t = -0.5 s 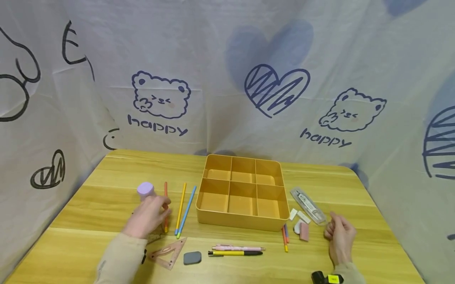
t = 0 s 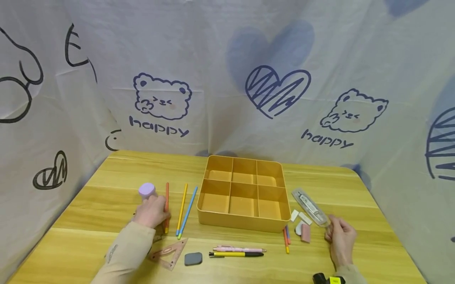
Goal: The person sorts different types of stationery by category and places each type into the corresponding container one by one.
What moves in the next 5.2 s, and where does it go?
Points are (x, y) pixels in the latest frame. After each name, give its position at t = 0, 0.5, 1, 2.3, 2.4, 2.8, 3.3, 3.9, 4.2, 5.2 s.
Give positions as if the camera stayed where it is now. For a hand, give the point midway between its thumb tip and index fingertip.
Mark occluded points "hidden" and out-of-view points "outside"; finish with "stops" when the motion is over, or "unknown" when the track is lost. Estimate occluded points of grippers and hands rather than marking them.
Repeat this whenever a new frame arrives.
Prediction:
red pencil with yellow end: (167, 207) (169, 205) (172, 197) (186, 172) (187, 172) (194, 172) (206, 172) (212, 176) stops
left hand: (168, 209) (170, 211) (173, 207) (180, 179) (180, 177) (189, 175) (203, 172) (209, 177) (208, 177) (190, 205)
right hand: (324, 218) (325, 218) (326, 218) (324, 218) (324, 219) (323, 218) (322, 217) (317, 211) (312, 205) (279, 189)

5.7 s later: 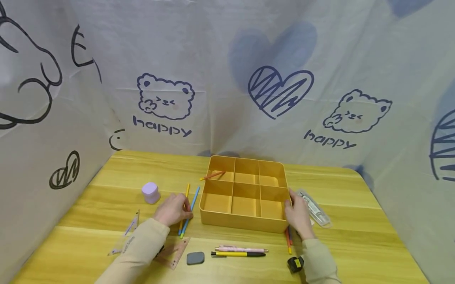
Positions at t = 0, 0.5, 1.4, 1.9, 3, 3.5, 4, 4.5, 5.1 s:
blue pencil: (191, 212) (190, 212) (190, 203) (185, 189) (200, 175) (205, 178) (214, 177) stops
left hand: (191, 211) (189, 213) (188, 207) (188, 196) (195, 180) (201, 178) (210, 176) (215, 176) (208, 174)

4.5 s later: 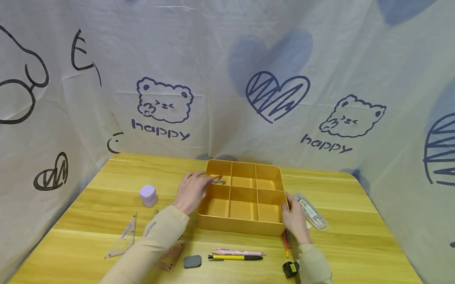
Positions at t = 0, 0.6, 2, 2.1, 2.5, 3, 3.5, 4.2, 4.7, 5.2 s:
yellow pencil with blue end: (181, 214) (181, 214) (181, 214) (181, 214) (182, 213) (179, 213) (181, 210) (178, 188) (180, 176) (186, 174)
left hand: (213, 179) (205, 176) (181, 210) (181, 211) (180, 214) (179, 214) (180, 209) (179, 196) (177, 183) (181, 177)

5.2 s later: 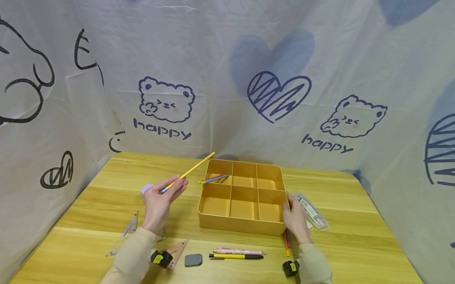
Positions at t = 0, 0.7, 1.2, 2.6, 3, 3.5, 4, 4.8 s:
yellow pencil with blue end: (188, 173) (209, 181) (213, 179) stops
purple pencil: (288, 235) (288, 235) (288, 235) (288, 235) (288, 235) (289, 234) (290, 235) (296, 213)
left hand: (182, 176) (203, 179) (211, 179) (205, 189) stops
right hand: (280, 192) (280, 192) (280, 192) (285, 220) (285, 224) (285, 225) (285, 225) (290, 217)

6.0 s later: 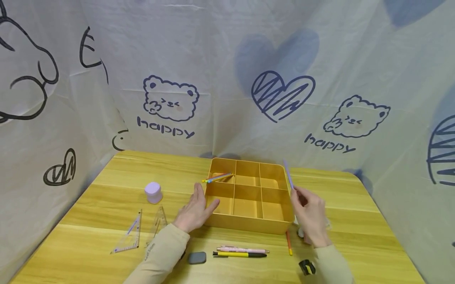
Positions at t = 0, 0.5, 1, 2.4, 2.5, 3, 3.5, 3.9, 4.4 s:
purple pencil: (291, 182) (264, 171) (236, 167) (221, 178) stops
right hand: (287, 186) (261, 173) (231, 174) (281, 186) (290, 190) (289, 221) (287, 226) stops

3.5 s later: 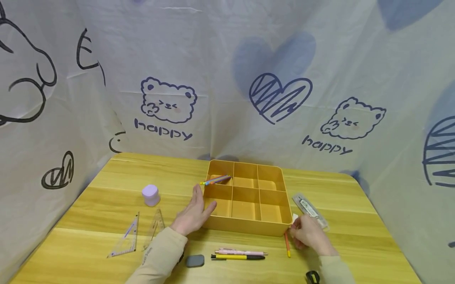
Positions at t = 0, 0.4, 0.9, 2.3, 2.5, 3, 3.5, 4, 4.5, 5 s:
orange pencil with yellow end: (287, 242) (287, 243) (290, 243) (291, 219) (293, 215) (296, 201) (293, 189) (284, 189) (270, 185) (254, 184)
right hand: (285, 228) (284, 230) (284, 231) (288, 222) (289, 217) (292, 205) (291, 195) (285, 192) (272, 188) (254, 185)

